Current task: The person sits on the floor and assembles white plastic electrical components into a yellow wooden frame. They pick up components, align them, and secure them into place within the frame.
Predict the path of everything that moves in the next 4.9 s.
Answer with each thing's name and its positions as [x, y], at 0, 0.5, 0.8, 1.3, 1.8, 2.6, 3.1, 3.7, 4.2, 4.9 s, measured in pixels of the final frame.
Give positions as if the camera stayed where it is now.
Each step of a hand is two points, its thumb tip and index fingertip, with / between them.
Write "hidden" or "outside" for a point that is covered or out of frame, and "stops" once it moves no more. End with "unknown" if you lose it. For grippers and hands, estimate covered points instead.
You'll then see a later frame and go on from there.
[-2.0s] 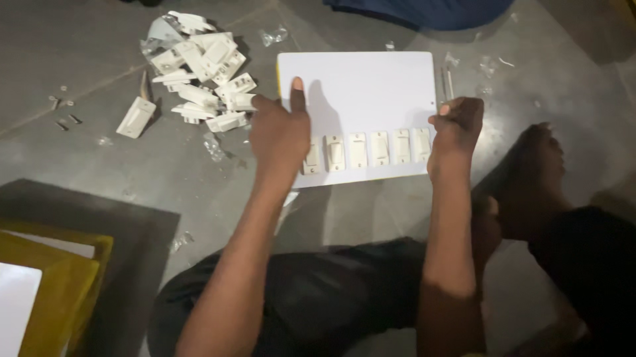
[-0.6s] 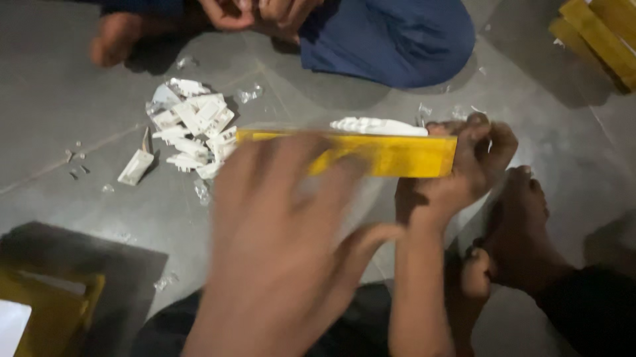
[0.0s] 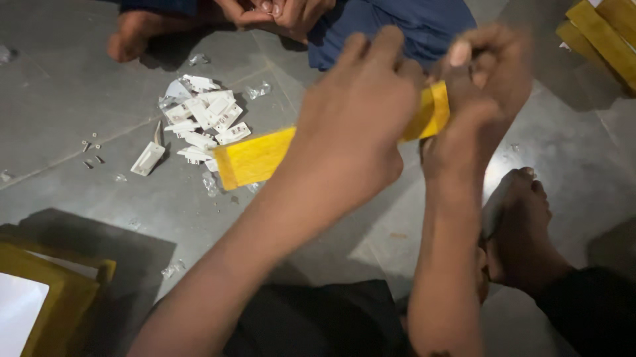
yellow wooden switchboard box: [333, 136] [288, 130] [312, 170] [339, 179] [340, 175] [344, 183] stops
small metal nut: hidden hidden hidden hidden hidden hidden hidden [303, 176] [305, 175] [305, 214]
left hand: [377, 133]/[400, 89] [298, 104]/[271, 42] [274, 138]/[278, 120] [294, 132]/[299, 139] [297, 129]/[305, 136] [300, 135]/[310, 140] stops
right hand: [448, 45]/[465, 46] [426, 61]/[446, 57] [363, 137]/[371, 135] [314, 144]/[313, 136] [306, 168]/[306, 159] [310, 178]/[319, 174] [304, 169]/[312, 163] [309, 183]/[309, 174] [307, 185]/[307, 169] [309, 190]/[310, 174]

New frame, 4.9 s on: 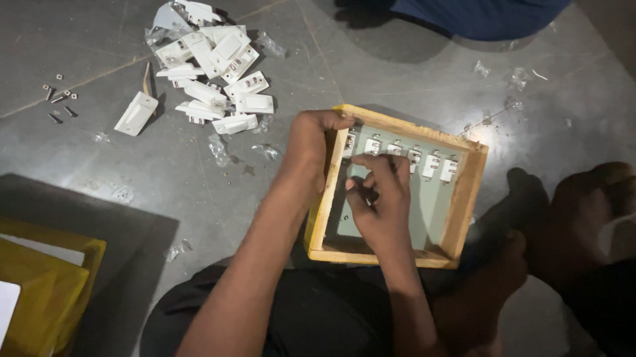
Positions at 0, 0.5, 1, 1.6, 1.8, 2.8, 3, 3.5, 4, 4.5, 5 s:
left hand: [346, 113]/[357, 122] [347, 113]/[359, 118] [347, 115]/[359, 121] [347, 117]/[352, 125] [347, 114]/[353, 125] [348, 104]/[352, 113] [355, 103]/[348, 113] [359, 103]/[331, 107] stops
right hand: [350, 185]/[355, 168] [351, 185]/[354, 170] [350, 188]/[353, 172] [352, 226]/[352, 213] [352, 228]/[352, 219] [366, 128]/[377, 125] [369, 130]/[377, 127] [378, 130]/[380, 132] [376, 131]/[376, 130] [371, 129]/[384, 129] [369, 126]/[382, 122]

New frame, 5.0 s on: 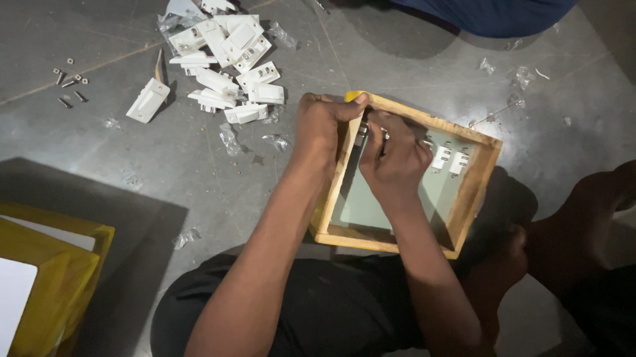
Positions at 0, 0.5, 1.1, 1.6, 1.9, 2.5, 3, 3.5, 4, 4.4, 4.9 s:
left hand: [362, 95]/[338, 102] [360, 95]/[337, 102] [362, 98]/[353, 108] [359, 97]/[344, 100] [357, 98]/[341, 102] [356, 97]/[340, 102] [356, 100]/[342, 104] [354, 99]/[351, 105] [350, 105]/[339, 102] [349, 105]/[338, 101] [353, 99]/[340, 103]
right hand: [374, 120]/[387, 115] [373, 122]/[383, 121] [383, 140]/[397, 118] [381, 141]/[395, 119] [375, 137]/[394, 114] [378, 141]/[396, 117] [379, 138]/[390, 124] [358, 135]/[378, 99] [358, 140]/[379, 86] [356, 143]/[374, 79] [358, 172]/[355, 129]

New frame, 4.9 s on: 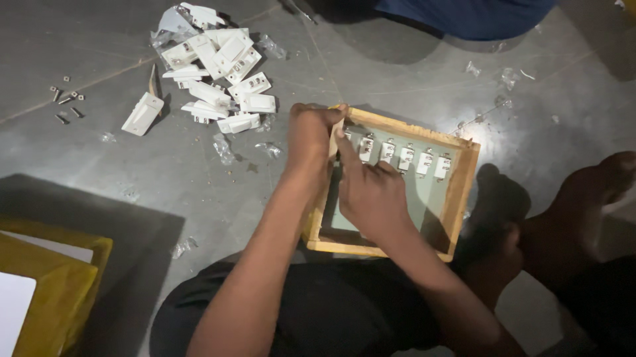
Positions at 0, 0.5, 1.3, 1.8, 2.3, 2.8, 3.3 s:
left hand: [341, 104]/[330, 109] [342, 105]/[332, 113] [347, 103]/[342, 115] [349, 100]/[346, 114] [352, 97]/[337, 108] [349, 98]/[333, 106] [353, 103]/[351, 116]
right hand: [351, 173]/[344, 132] [351, 193]/[354, 163] [368, 137]/[389, 124] [368, 128]/[364, 123] [370, 129]/[364, 133] [370, 139]/[362, 133] [372, 152]/[381, 127]

